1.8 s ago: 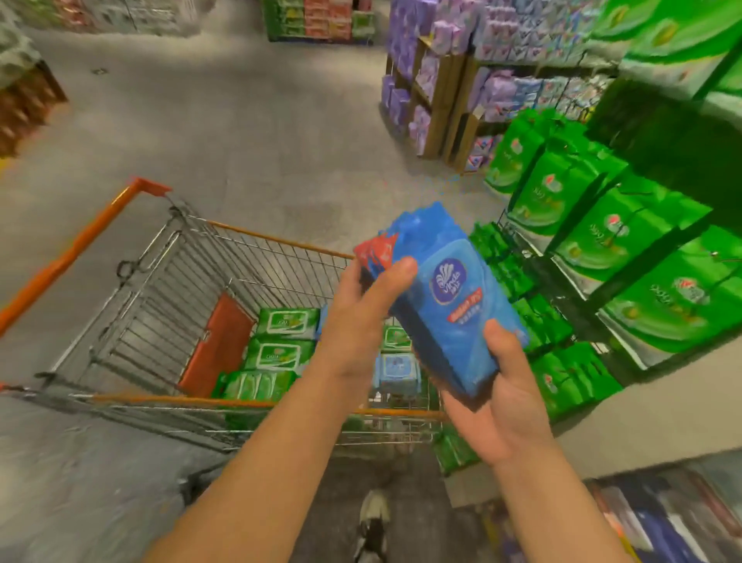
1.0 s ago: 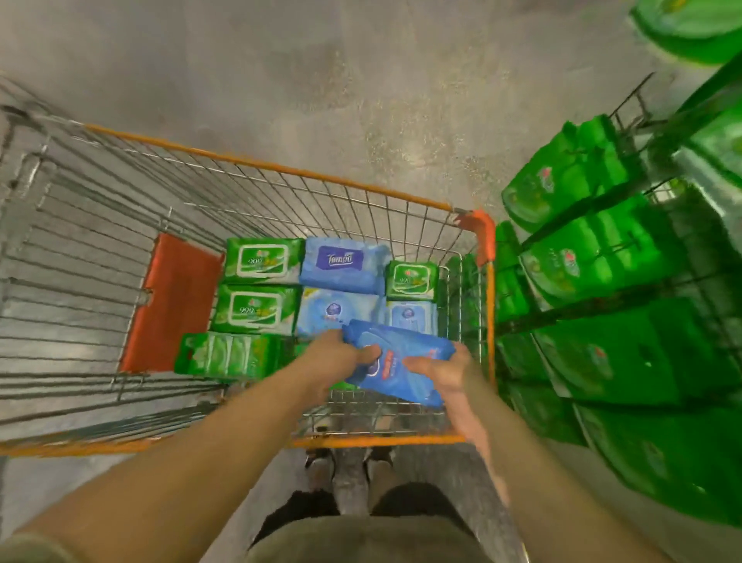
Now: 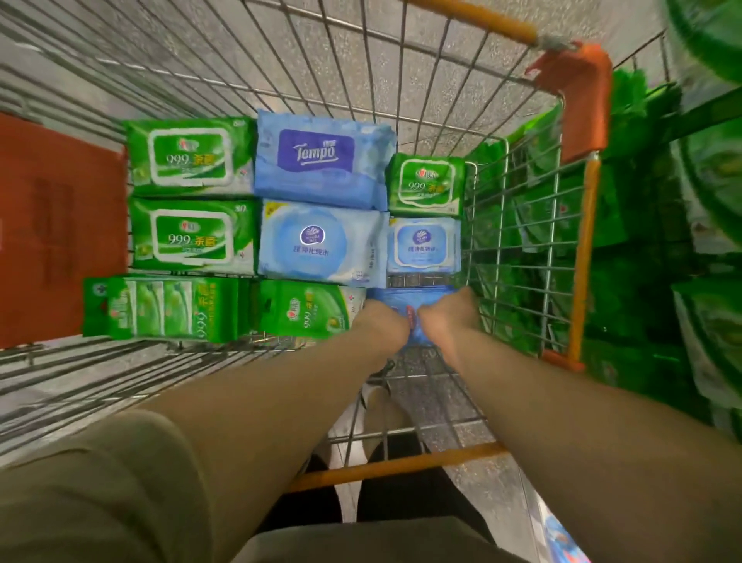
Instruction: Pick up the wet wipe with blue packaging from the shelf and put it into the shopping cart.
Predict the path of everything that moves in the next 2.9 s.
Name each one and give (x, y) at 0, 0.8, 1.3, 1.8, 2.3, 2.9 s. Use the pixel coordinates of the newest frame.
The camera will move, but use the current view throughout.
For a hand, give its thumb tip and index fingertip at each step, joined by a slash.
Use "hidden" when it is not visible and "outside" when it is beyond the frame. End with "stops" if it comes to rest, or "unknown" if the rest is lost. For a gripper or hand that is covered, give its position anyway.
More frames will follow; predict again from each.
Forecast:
left hand: (398, 319)/(392, 317) (409, 336)/(276, 200) unknown
right hand: (418, 309)/(448, 298) (510, 296)/(531, 223) unknown

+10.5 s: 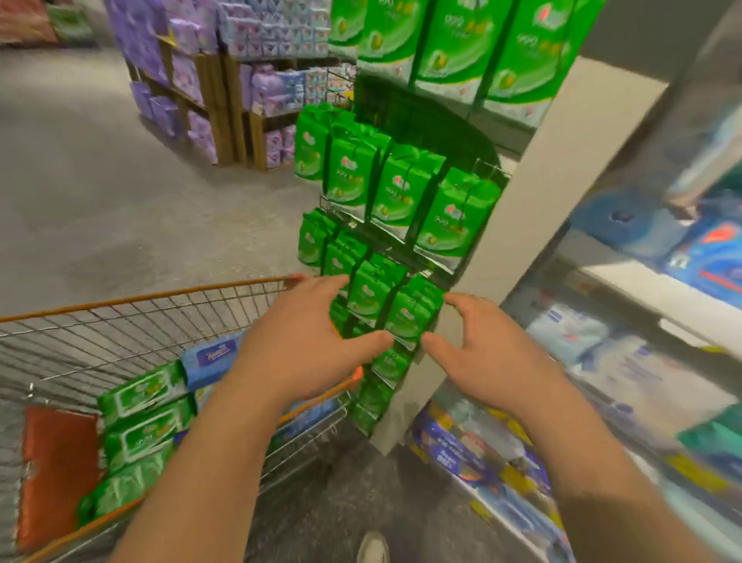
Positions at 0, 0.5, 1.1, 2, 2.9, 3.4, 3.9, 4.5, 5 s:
left hand: (394, 332)/(351, 266) outside/(700, 364) outside outside outside outside unknown
right hand: (419, 331)/(439, 293) outside outside outside outside outside unknown

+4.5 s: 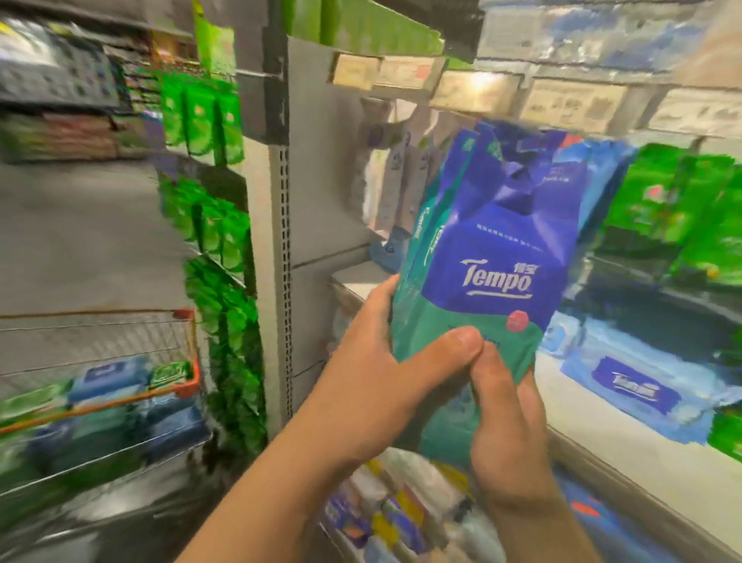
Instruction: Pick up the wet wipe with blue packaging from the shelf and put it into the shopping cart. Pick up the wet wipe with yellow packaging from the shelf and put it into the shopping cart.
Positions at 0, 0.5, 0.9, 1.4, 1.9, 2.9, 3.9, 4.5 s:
blue and teal Tempo wet wipe pack: hidden hidden hidden (31, 266) (123, 338) (150, 382) (129, 378) (129, 378)

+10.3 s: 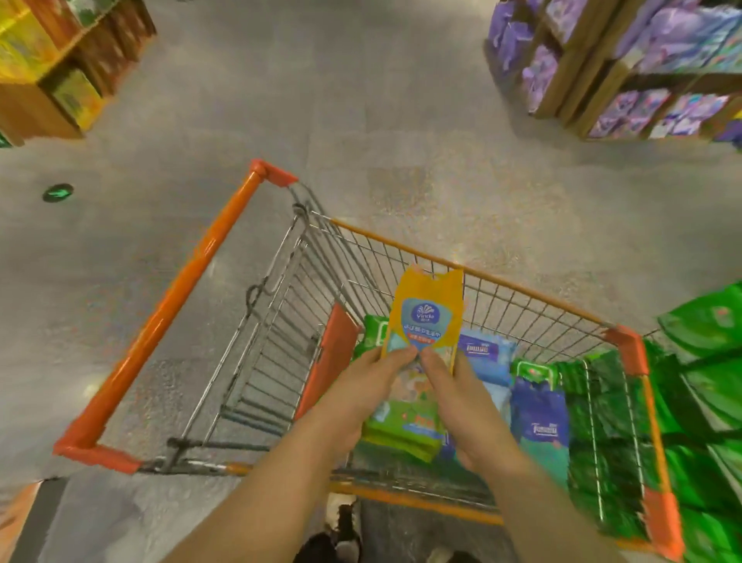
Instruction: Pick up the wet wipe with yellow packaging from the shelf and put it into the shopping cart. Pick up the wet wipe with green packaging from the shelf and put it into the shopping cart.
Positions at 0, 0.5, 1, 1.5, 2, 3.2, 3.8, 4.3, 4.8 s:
yellow Vinda wet wipe pack: (417, 354) (380, 307) (378, 322) (413, 310) (413, 310) hidden hidden hidden hidden
left hand: (421, 348)/(416, 350) (387, 318)/(389, 337) (375, 335)/(373, 357) (398, 345)/(378, 341) (497, 314)/(437, 246) unknown

